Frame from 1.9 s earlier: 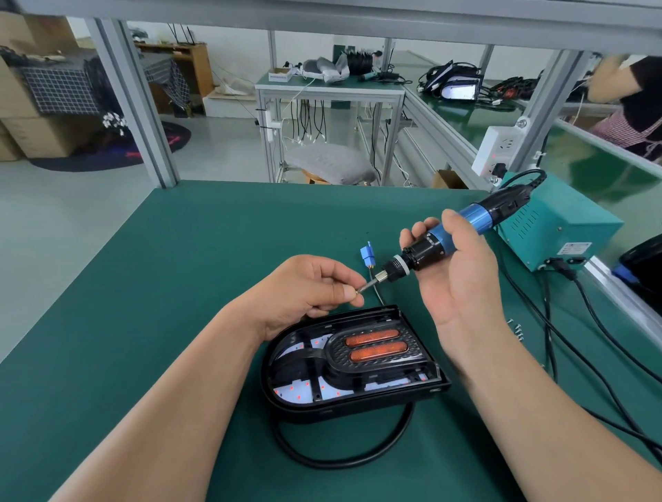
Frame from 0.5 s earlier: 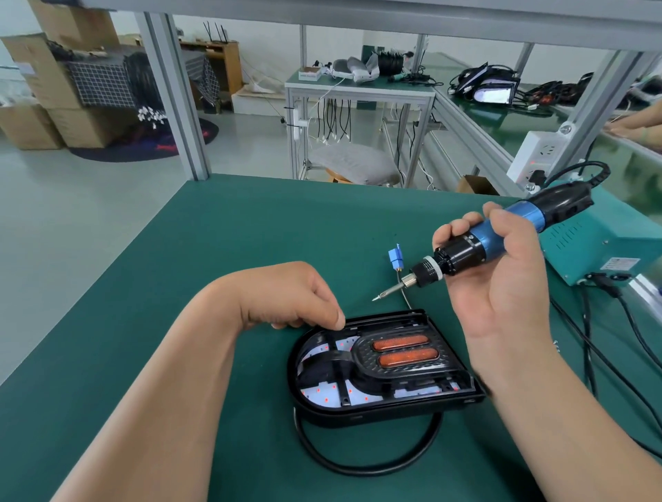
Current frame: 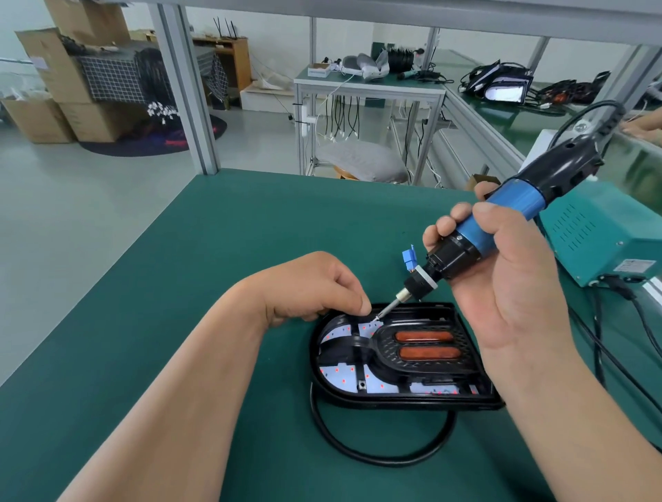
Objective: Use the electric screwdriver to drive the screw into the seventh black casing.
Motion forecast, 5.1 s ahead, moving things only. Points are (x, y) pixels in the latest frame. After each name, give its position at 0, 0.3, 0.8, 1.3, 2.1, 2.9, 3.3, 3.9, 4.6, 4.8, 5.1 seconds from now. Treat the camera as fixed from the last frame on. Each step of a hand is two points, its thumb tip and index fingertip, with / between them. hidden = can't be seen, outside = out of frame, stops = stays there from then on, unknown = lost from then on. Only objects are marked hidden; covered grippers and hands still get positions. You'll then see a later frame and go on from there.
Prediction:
blue and black electric screwdriver: (496, 217) (496, 221) (481, 218) (472, 222) (454, 225) (530, 217) (531, 224) (532, 225) (528, 225) stops
small silver screw: (374, 320) (377, 319) (366, 324) (360, 328) (359, 330) hidden hidden hidden hidden hidden hidden
left hand: (365, 311)/(363, 316) (372, 307)/(367, 312) (372, 305)/(369, 308) (376, 306)/(371, 308) (369, 310)/(365, 317) (352, 279)/(371, 277) (372, 253)/(373, 272) (371, 281)/(384, 278) (377, 287)/(391, 282) (376, 287)/(388, 282) (379, 292)/(389, 282)
right hand: (468, 209)/(475, 191) (466, 215)/(474, 194) (439, 223)/(455, 191) (418, 242)/(436, 193) (400, 260)/(403, 206) (508, 204)/(518, 185) (508, 209)/(521, 194) (510, 208)/(520, 195) (508, 208)/(516, 194) stops

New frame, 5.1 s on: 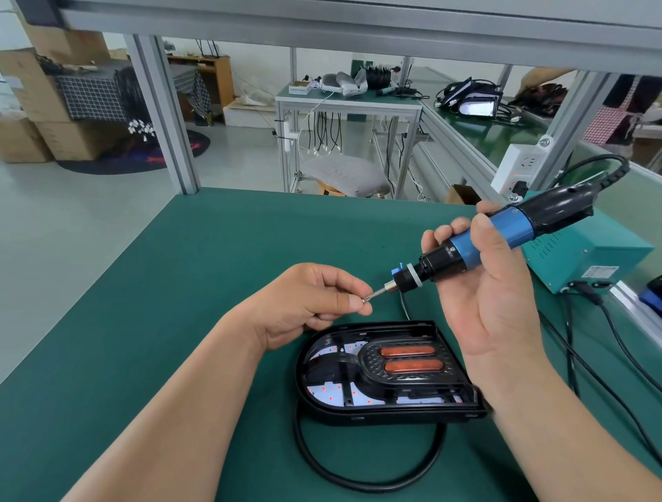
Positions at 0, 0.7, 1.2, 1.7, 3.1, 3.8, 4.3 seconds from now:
blue and black electric screwdriver: (490, 238) (492, 235) (487, 235) (483, 232) (521, 249) (531, 235) (539, 232)
small silver screw: (364, 301) (364, 302) (365, 297) (362, 287) (414, 315) (426, 330) (425, 326)
left hand: (358, 309)/(367, 299) (357, 303)/(367, 297) (360, 304)/(366, 293) (356, 291)/(361, 283) (381, 322)/(349, 336) (382, 328)/(358, 330) (383, 327)/(361, 328)
right hand: (471, 221)/(477, 211) (477, 222)/(479, 207) (482, 219)/(475, 213) (461, 225)/(469, 220) (509, 224)/(507, 230) (511, 215)/(506, 207) (519, 213)/(516, 204)

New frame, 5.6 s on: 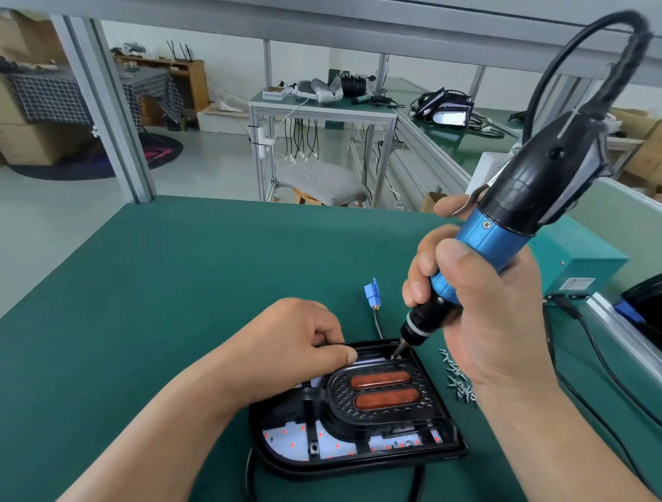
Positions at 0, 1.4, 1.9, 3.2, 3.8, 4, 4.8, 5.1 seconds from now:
blue and black electric screwdriver: (488, 240) (520, 254) (516, 257) (490, 251) (486, 248) (485, 248) (478, 244) (483, 241)
small silver screw: hidden hidden hidden (330, 311) (340, 325) (341, 326) (343, 326) (341, 321)
left hand: (352, 354)/(326, 359) (288, 311)/(312, 283) (300, 292)/(311, 288) (324, 321)/(331, 311) (333, 332)/(345, 324) (334, 333)/(344, 326) (338, 334)/(345, 323) (336, 327)/(345, 317)
right hand: (434, 248)/(436, 214) (504, 229)/(500, 218) (499, 232)/(496, 222) (478, 230)/(476, 227) (466, 232)/(471, 218) (469, 233)/(470, 218) (481, 225)/(465, 221) (489, 223)/(471, 216)

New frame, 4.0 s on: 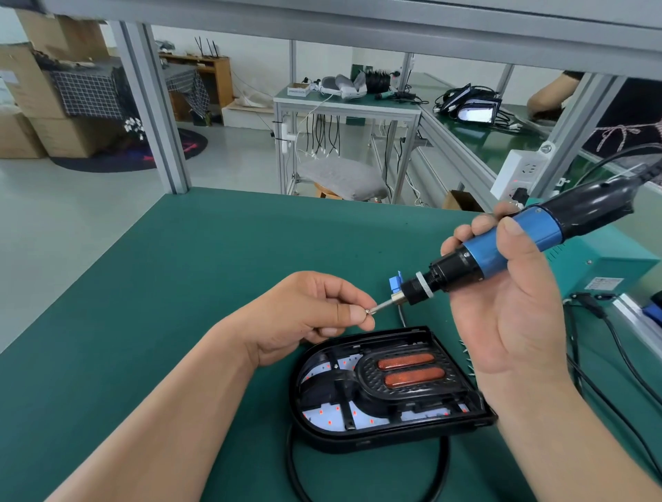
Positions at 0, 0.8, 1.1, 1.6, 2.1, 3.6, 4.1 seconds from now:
blue and black electric screwdriver: (511, 242) (504, 238) (509, 235) (501, 234) (499, 246) (461, 259) (454, 264)
black casing with orange reflectors and cable: (387, 388) (387, 388) (387, 388) (387, 388) (387, 388) (378, 376) (377, 376)
small silver screw: (367, 313) (368, 313) (368, 308) (363, 303) (360, 302) (355, 399) (354, 405)
left hand: (360, 319)/(371, 312) (364, 320)/(371, 310) (363, 313)/(372, 304) (358, 309)/(366, 296) (350, 304)/(366, 299) (359, 329)/(348, 336) (360, 329)/(348, 337)
right hand: (496, 228)/(497, 214) (508, 220)/(492, 216) (516, 218)/(499, 211) (485, 222)/(481, 221) (492, 223)/(479, 229) (423, 258)/(419, 230) (410, 265)/(411, 237)

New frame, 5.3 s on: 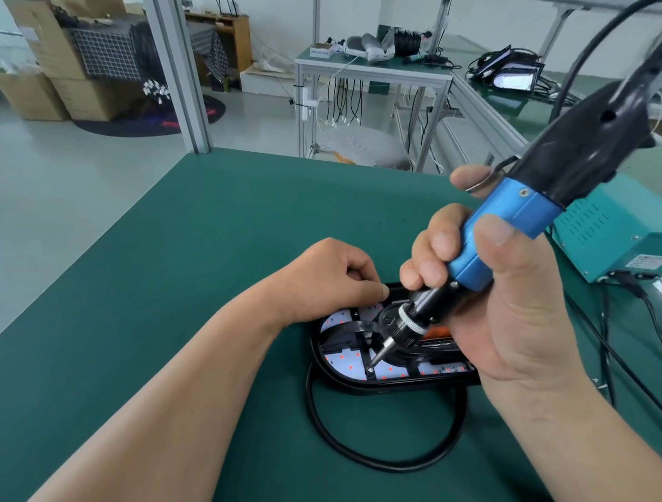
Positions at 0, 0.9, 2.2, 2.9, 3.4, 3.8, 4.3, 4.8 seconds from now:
blue and black electric screwdriver: (509, 228) (592, 209) (568, 218) (566, 219) (581, 207) (580, 198) (578, 199) (556, 194)
small silver screw: hidden hidden hidden (379, 256) (393, 269) (398, 272) (398, 273) (393, 268)
left hand: (384, 293)/(371, 298) (340, 261)/(362, 253) (355, 243)/(374, 253) (371, 262)/(383, 255) (386, 276)/(395, 267) (391, 278)/(399, 268) (391, 280)/(399, 271) (390, 276)/(394, 261)
right hand: (460, 223)/(450, 189) (582, 181)/(571, 177) (553, 191)/(545, 182) (551, 189)/(545, 182) (567, 178)/(563, 173) (570, 174)/(564, 163) (567, 176)/(561, 165) (542, 181)/(538, 174)

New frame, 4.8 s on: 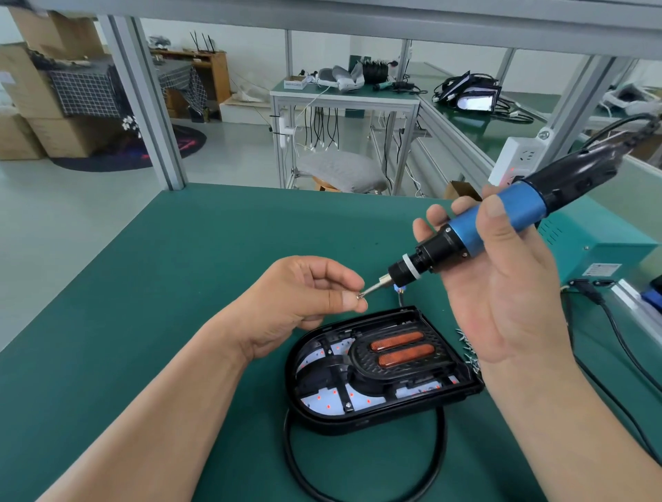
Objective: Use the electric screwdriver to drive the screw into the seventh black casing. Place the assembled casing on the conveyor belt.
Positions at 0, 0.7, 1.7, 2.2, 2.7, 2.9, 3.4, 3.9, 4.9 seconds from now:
blue and black electric screwdriver: (496, 219) (499, 228) (545, 227) (551, 224) (541, 225) (533, 227) (532, 230) (525, 231) (613, 225)
black casing with orange reflectors and cable: (381, 368) (381, 368) (377, 366) (360, 333) stops
small silver screw: (359, 296) (360, 288) (420, 333) (426, 340) (425, 344) (424, 345) (425, 348) (425, 351) hidden
left hand: (357, 304)/(359, 289) (350, 290)/(361, 285) (347, 325)/(331, 335) (331, 296)/(322, 306) (331, 296)/(322, 306) (332, 295)/(321, 304) (336, 296)/(323, 307) (337, 294)/(325, 305) (340, 293)/(330, 301)
right hand: (483, 209)/(480, 202) (494, 209)/(483, 211) (540, 197)/(520, 198) (531, 201)/(519, 191) (514, 208)/(507, 194) (505, 209)/(501, 193) (497, 209)/(495, 201) (494, 212)/(482, 198) (645, 180)/(583, 200)

